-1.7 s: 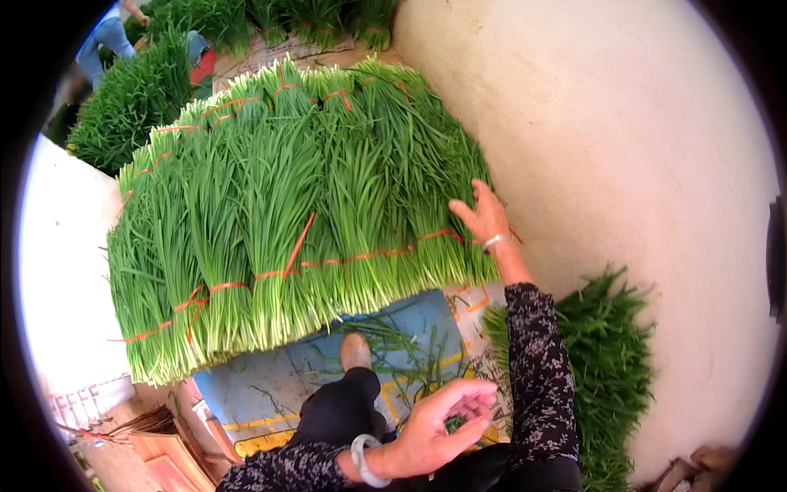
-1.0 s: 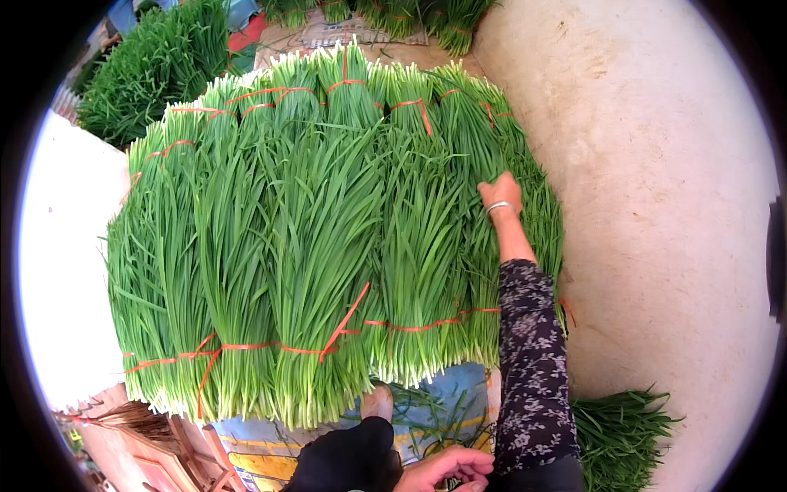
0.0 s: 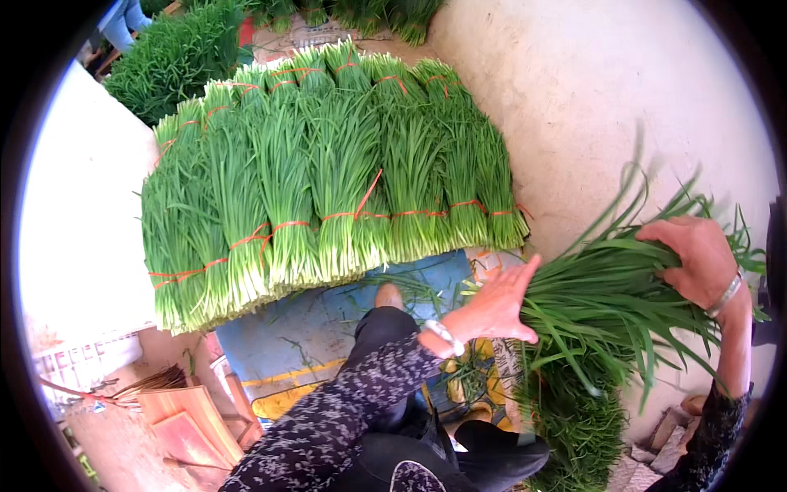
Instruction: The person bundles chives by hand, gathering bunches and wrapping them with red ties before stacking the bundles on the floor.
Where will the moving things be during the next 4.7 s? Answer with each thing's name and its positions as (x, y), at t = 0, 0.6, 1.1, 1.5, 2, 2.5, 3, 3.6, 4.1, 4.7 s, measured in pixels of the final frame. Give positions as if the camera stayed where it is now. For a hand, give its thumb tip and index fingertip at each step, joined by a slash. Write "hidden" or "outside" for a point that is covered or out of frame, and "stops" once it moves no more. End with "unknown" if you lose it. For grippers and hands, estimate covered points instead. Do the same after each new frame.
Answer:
chive bundle with red tie: (596, 293) (566, 356) (539, 375) (525, 393) (554, 446) (461, 429) (498, 419) (504, 429) (482, 421) (494, 415)
left hand: (533, 340)/(533, 257) (550, 343)/(560, 351) (519, 365)/(526, 362) (510, 393)/(515, 376) (542, 429)/(548, 395) (461, 386)/(449, 383) (405, 397)/(435, 362) (404, 403)/(442, 377) (400, 408)/(447, 371) (421, 428)/(461, 365)
right hand: (663, 274)/(650, 241) (708, 383)/(713, 370) (537, 433)/(543, 429) (513, 432)/(518, 428) (526, 456)/(534, 455) (463, 413)/(461, 409) (462, 393)/(457, 396) (477, 377)/(477, 383) (410, 470)/(409, 463) (465, 430)/(478, 423)

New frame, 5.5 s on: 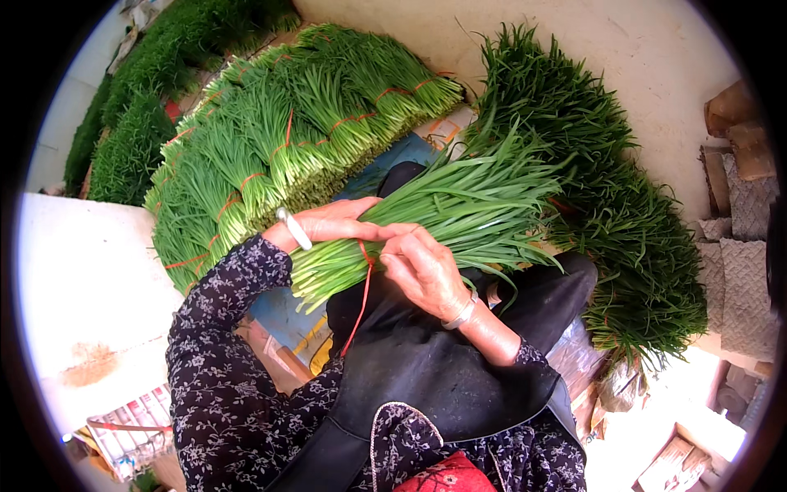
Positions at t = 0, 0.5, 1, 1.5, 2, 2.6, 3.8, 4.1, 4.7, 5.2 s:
chive bundle with red tie: (418, 224) (418, 206) (438, 147) (430, 147) (420, 135) (492, 154) (478, 185) (476, 179) (470, 177) (456, 156)
left hand: (385, 240)/(395, 206) (399, 208)/(407, 189) (434, 190)/(408, 141) (426, 178)/(402, 147) (410, 158)/(394, 135) (470, 242)/(439, 172) (451, 196)/(470, 184) (462, 197)/(464, 176) (462, 191)/(456, 165) (454, 179)/(439, 150)
right hand: (388, 259)/(391, 254) (387, 342)/(387, 334) (445, 225)/(462, 195) (454, 266)/(461, 261) (450, 340)/(454, 336) (503, 196)/(491, 170) (490, 219)/(502, 217) (499, 210)/(499, 214) (486, 241)/(493, 240) (475, 250)/(489, 252)

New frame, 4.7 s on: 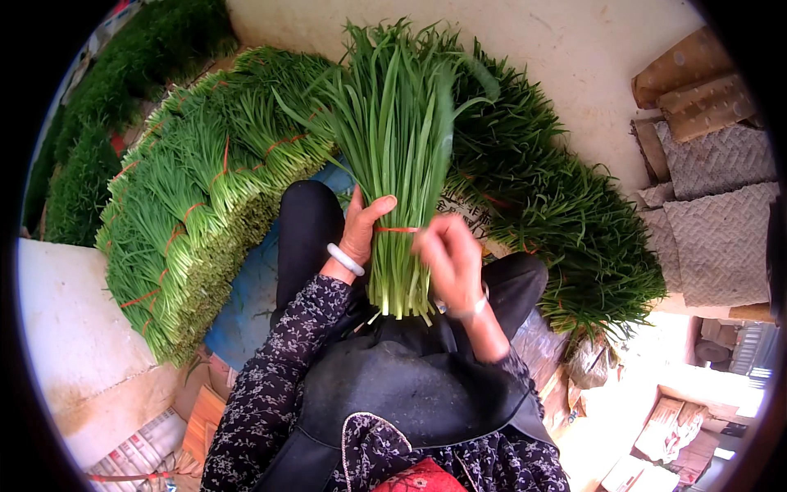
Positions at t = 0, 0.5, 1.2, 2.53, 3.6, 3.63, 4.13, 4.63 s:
chive bundle with red tie: (398, 182) (383, 164) (387, 170) (373, 158) (372, 158) (370, 159) (363, 157) (296, 101)
left hand: (391, 196)/(384, 173) (382, 186)/(367, 160) (386, 186)/(374, 163) (365, 168)/(363, 152) (353, 156)/(380, 156) (352, 158)/(375, 155) (360, 156)/(350, 145) (278, 120)/(313, 108)
right hand: (418, 239)/(424, 238) (410, 251)/(425, 251) (406, 300)/(414, 294) (419, 307)/(427, 308) (456, 248)/(458, 243) (446, 260)/(448, 254) (404, 294)/(403, 289) (455, 308)/(462, 294)

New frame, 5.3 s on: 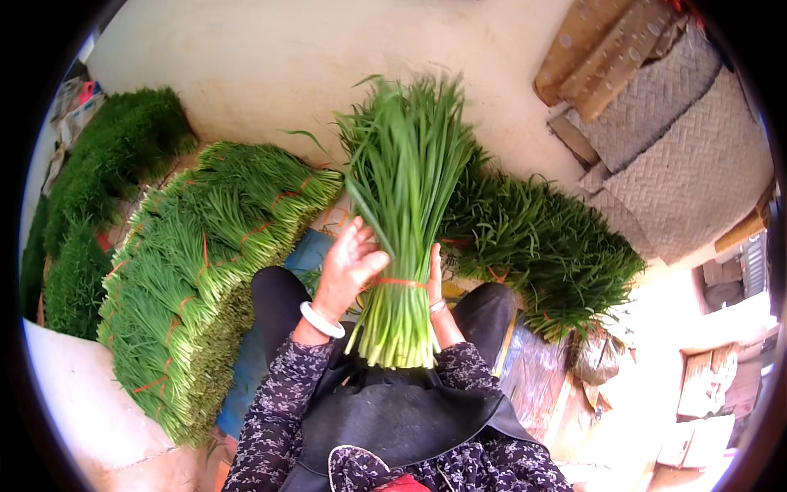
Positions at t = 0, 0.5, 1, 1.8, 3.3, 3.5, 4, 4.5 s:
chive bundle with red tie: (403, 228) (414, 252) (373, 261) (360, 253) (367, 265) (370, 270) (335, 243) (323, 241)
left hand: (382, 260)/(372, 216) (359, 263)/(368, 263) (360, 267)/(375, 256) (345, 253)/(356, 242) (357, 264)/(357, 252) (359, 266)/(365, 255) (314, 232)/(330, 228) (299, 234)/(319, 228)
right hand: (439, 244)/(393, 239) (444, 261)/(396, 259) (422, 264)/(423, 267) (390, 298)/(387, 283) (388, 313)/(400, 313) (393, 323)/(403, 322) (488, 399)/(491, 396) (389, 345)/(399, 340)

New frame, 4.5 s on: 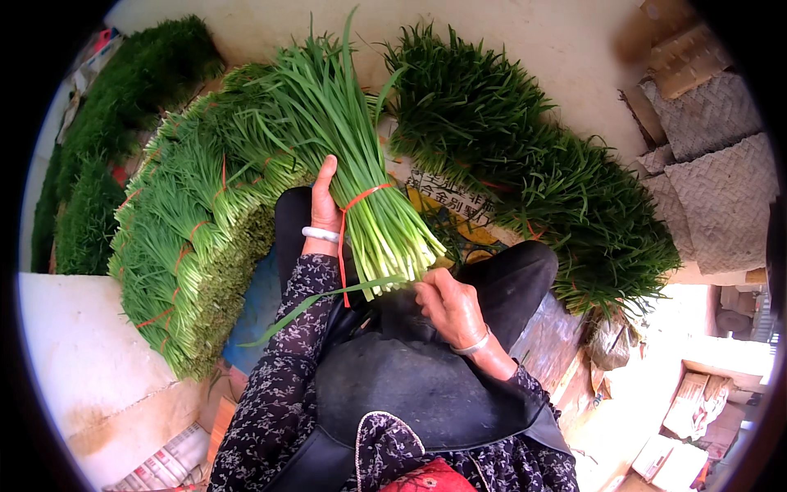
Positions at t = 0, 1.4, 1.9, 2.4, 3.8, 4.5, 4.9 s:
chive bundle with red tie: (354, 166) (362, 172) (345, 169) (417, 150) (551, 73) (624, 268) (608, 253)
left hand: (327, 157)/(350, 152) (341, 158)/(363, 152) (318, 159)/(345, 152) (411, 194)/(392, 149) (489, 155)/(496, 130) (593, 293)/(601, 278) (588, 269)/(592, 248)
right hand: (417, 292)/(429, 288) (435, 267)/(441, 260) (412, 290)/(412, 284) (418, 215)/(433, 166) (560, 176)/(617, 121) (602, 281)/(620, 275) (585, 254)/(602, 255)

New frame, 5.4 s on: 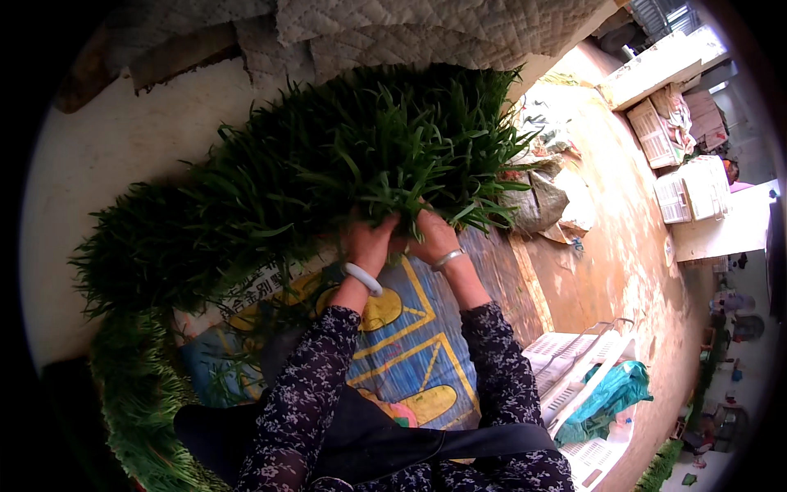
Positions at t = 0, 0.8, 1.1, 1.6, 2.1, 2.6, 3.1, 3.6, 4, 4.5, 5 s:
chive bundle with red tie: (396, 178) (398, 191) (400, 190) (399, 199) (399, 199) (387, 203) (383, 184) (391, 191) (394, 202) stops
left hand: (395, 214)/(379, 196) (386, 219)/(377, 210) (394, 229)/(385, 223) (372, 244)/(364, 232) (376, 275)/(372, 259) (346, 254)/(345, 248) (360, 236)/(350, 213) (364, 242)/(351, 228) (367, 239)/(361, 241) (373, 248)/(366, 249) (278, 343)/(268, 329)
right hand: (404, 238)/(411, 200) (440, 172)/(445, 165) (437, 171)/(447, 164) (433, 169)/(445, 162) (452, 161)/(455, 158) (375, 334)/(393, 311) (384, 216)/(401, 196) (397, 209)/(413, 185) (432, 233)/(452, 206) (431, 174)/(432, 169) (389, 271)/(392, 280)

